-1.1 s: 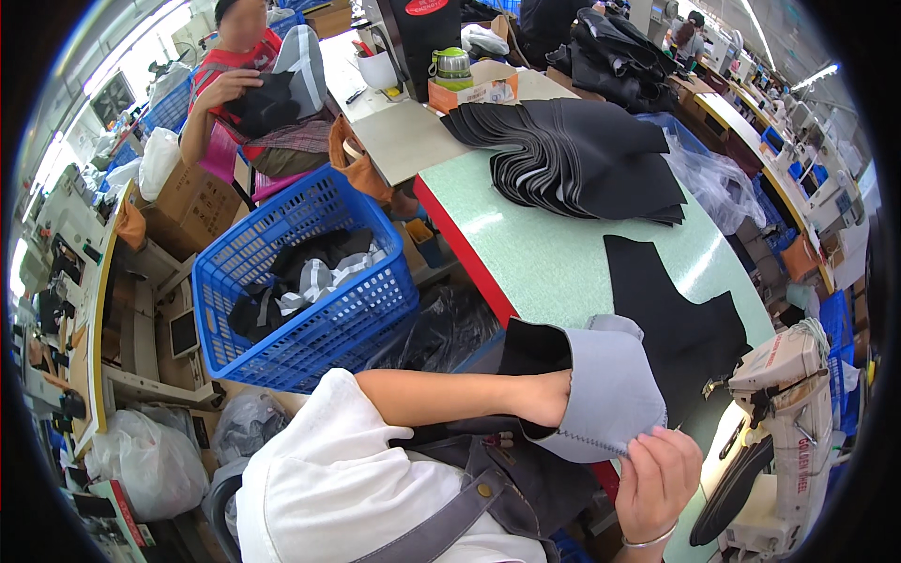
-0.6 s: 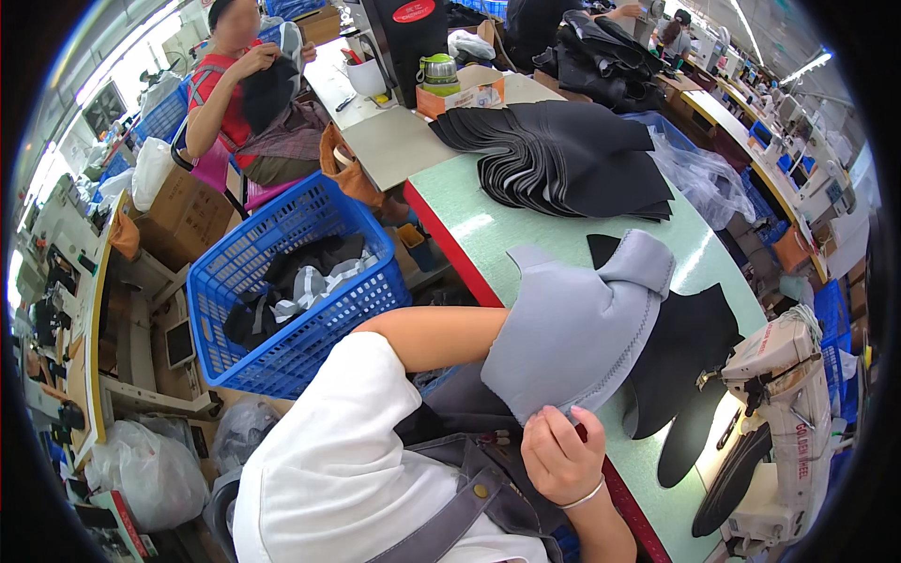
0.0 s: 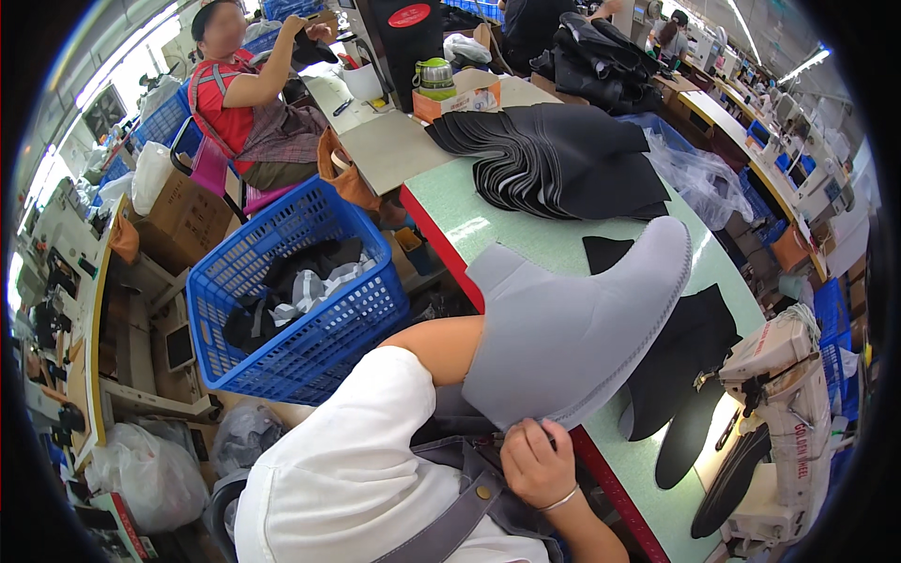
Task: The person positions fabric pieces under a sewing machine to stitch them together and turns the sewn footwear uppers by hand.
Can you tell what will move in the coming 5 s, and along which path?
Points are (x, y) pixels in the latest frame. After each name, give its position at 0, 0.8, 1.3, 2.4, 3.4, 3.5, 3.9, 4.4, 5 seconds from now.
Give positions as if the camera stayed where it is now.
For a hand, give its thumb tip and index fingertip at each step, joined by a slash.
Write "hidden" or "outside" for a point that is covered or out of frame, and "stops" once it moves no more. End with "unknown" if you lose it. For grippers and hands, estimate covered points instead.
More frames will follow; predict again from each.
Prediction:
gray stitched boot upper: (570, 332) (559, 372) (549, 407) (527, 436) (536, 457) (535, 456) (535, 453) (537, 438) (535, 439)
right hand: (510, 445)/(516, 437) (539, 461)/(543, 452) (613, 462)/(629, 451) (656, 464)/(650, 446) (676, 452)/(662, 448) (677, 450)/(663, 446) (674, 431)/(661, 432) unknown

